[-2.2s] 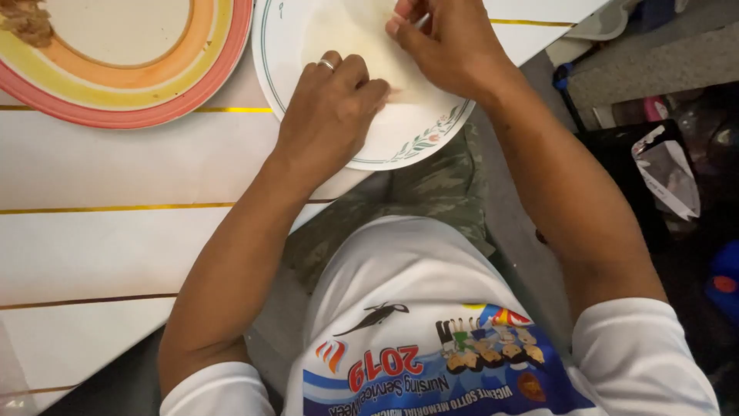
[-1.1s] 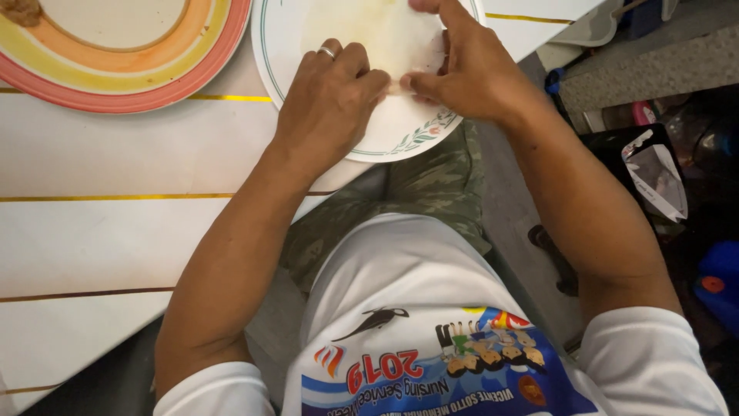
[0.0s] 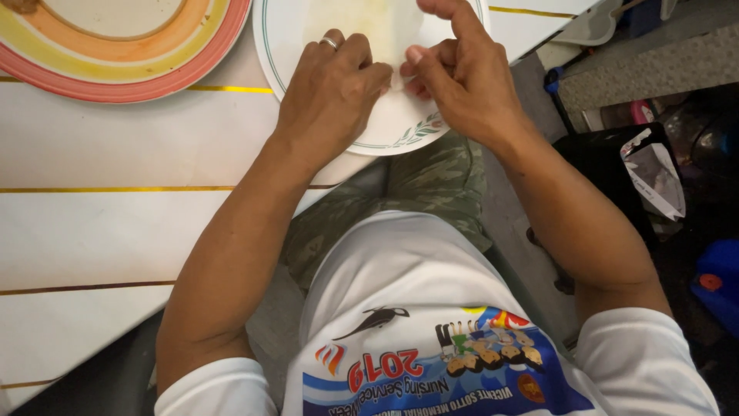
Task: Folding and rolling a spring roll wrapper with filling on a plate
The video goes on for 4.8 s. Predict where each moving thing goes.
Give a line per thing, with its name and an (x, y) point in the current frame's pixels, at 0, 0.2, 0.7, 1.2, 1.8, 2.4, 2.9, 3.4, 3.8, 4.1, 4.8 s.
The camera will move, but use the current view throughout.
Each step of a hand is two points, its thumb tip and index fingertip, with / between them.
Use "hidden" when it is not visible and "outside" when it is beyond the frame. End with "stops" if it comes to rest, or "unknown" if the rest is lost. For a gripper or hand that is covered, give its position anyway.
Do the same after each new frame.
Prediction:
left hand: (381, 71)/(372, 85) (382, 77)/(370, 86) (369, 71)/(364, 83) (363, 68)/(374, 85) (369, 74)/(384, 69) (359, 73)/(384, 76) stops
right hand: (411, 51)/(418, 9) (409, 67)/(412, 21) (410, 73)/(398, 12) (403, 69)/(391, 9) (391, 36)/(399, 6) (417, 4)/(431, 1) (402, 7)/(425, 8) unknown

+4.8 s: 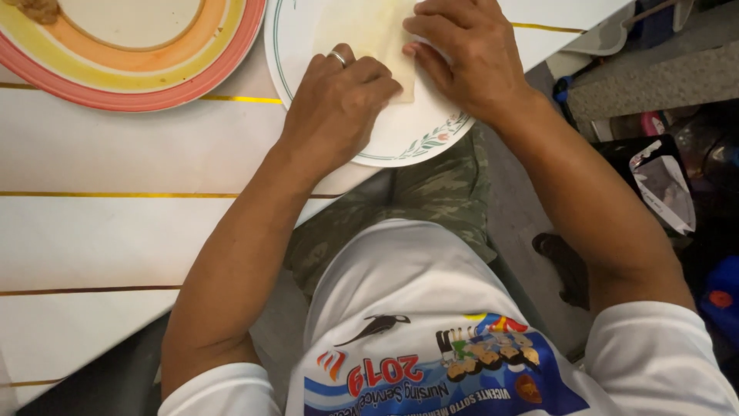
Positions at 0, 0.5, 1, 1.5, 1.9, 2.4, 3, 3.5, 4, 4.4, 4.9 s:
pale spring roll wrapper with filling: (369, 39) (370, 40) (367, 38) (369, 40) (366, 40) (367, 41) (369, 49) (371, 49) (373, 51) (375, 51) (397, 48)
left hand: (364, 86)/(392, 91) (382, 86)/(394, 89) (374, 93)/(389, 94) (374, 99)/(401, 84) (372, 101)/(384, 97) (370, 109)/(390, 93) (335, 101)/(336, 93) (328, 83)/(323, 104) (327, 83)/(321, 105) (349, 90)/(344, 99) (366, 101)/(380, 74)
right hand: (407, 40)/(410, 22) (404, 82)/(397, 79) (410, 37)/(396, 26) (407, 75)/(393, 57) (403, 40)/(388, 22) (390, 102)/(392, 73) (385, 99)/(376, 84) (395, 96)/(371, 87) (397, 101)/(368, 88) (400, 101)/(369, 86) (400, 118)/(390, 78)

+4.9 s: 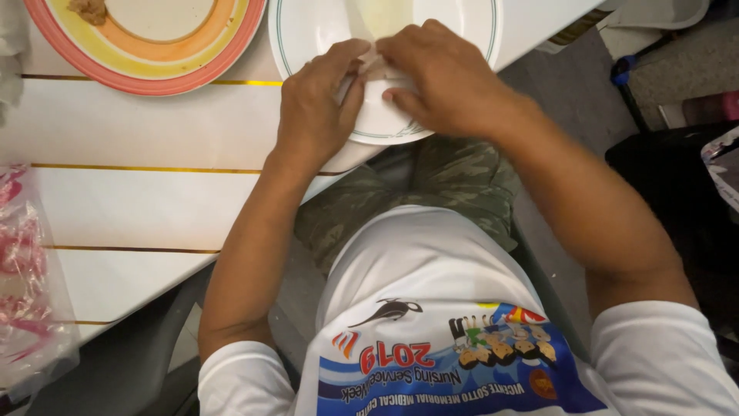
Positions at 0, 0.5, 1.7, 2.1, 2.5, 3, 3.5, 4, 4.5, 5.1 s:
pale spring roll wrapper with filling: (382, 23) (371, 26) (374, 35) (372, 32) (375, 31) (377, 27) (368, 20) stops
left hand: (355, 78)/(364, 50) (360, 88)/(375, 67) (363, 99)/(377, 65) (360, 99)/(377, 68) (361, 104)/(370, 57) (378, 116)/(373, 56) (378, 116)/(376, 54) (377, 118)/(373, 56) (377, 116)/(371, 58) (376, 117)/(373, 52)
right hand: (391, 94)/(379, 55) (387, 21)/(386, 17) (366, 9)/(399, 18) outside/(396, 14) outside/(398, 12) outside (364, 59)/(345, 12) (375, 37)/outside (382, 42)/(363, 7) (367, 49)/(343, 6)

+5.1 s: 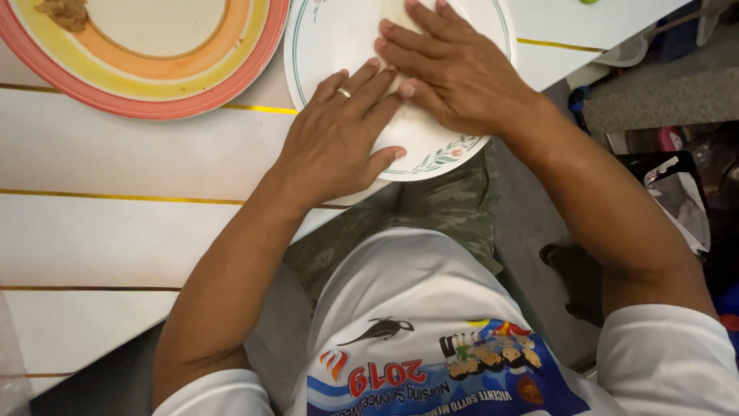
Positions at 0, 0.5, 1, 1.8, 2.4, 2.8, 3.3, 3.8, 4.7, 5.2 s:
pale spring roll wrapper with filling: (400, 62) (406, 62) (410, 59) (408, 60) (444, 62) (440, 54) (451, 57) (435, 65) (440, 68) (442, 68)
left hand: (400, 153)/(404, 89) (400, 153)/(400, 91) (401, 152)/(402, 94) (400, 153)/(400, 95) (422, 152)/(428, 97) (423, 138)/(429, 89) (431, 142)/(434, 96) (420, 153)/(419, 107) (423, 156)/(427, 108) (425, 158)/(426, 110)
right hand: (402, 88)/(377, 41) (444, 62)/(425, 5) (438, 99)/(423, 42) (456, 53)/(439, 4) (493, 369)/(509, 338) (618, 372)/(624, 348) outside/(710, 341) outside/(735, 341) outside/(683, 343) (540, 305)/(550, 279)

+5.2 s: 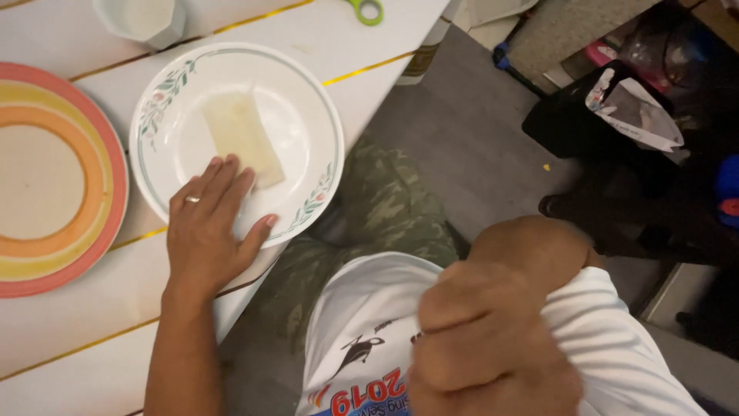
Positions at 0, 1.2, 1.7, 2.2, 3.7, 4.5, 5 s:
pale spring roll wrapper with filling: (244, 140) (210, 146) (224, 148) stops
left hand: (272, 214)/(251, 177) (262, 219)/(231, 175) (265, 220)/(233, 181) stops
right hand: (335, 327)/(373, 289) (247, 209)/(199, 166) (225, 116)/(193, 70) (232, 106)/(207, 66) (245, 179)/(205, 135) (227, 56)/(224, 53) (155, 60)/(154, 23)

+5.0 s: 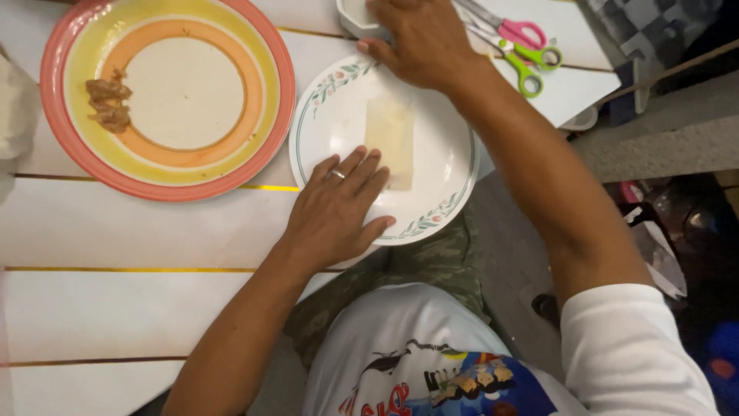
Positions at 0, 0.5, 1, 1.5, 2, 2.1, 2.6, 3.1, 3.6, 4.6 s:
right hand: (361, 44)/(375, 16) (357, 28)/(381, 31) unknown

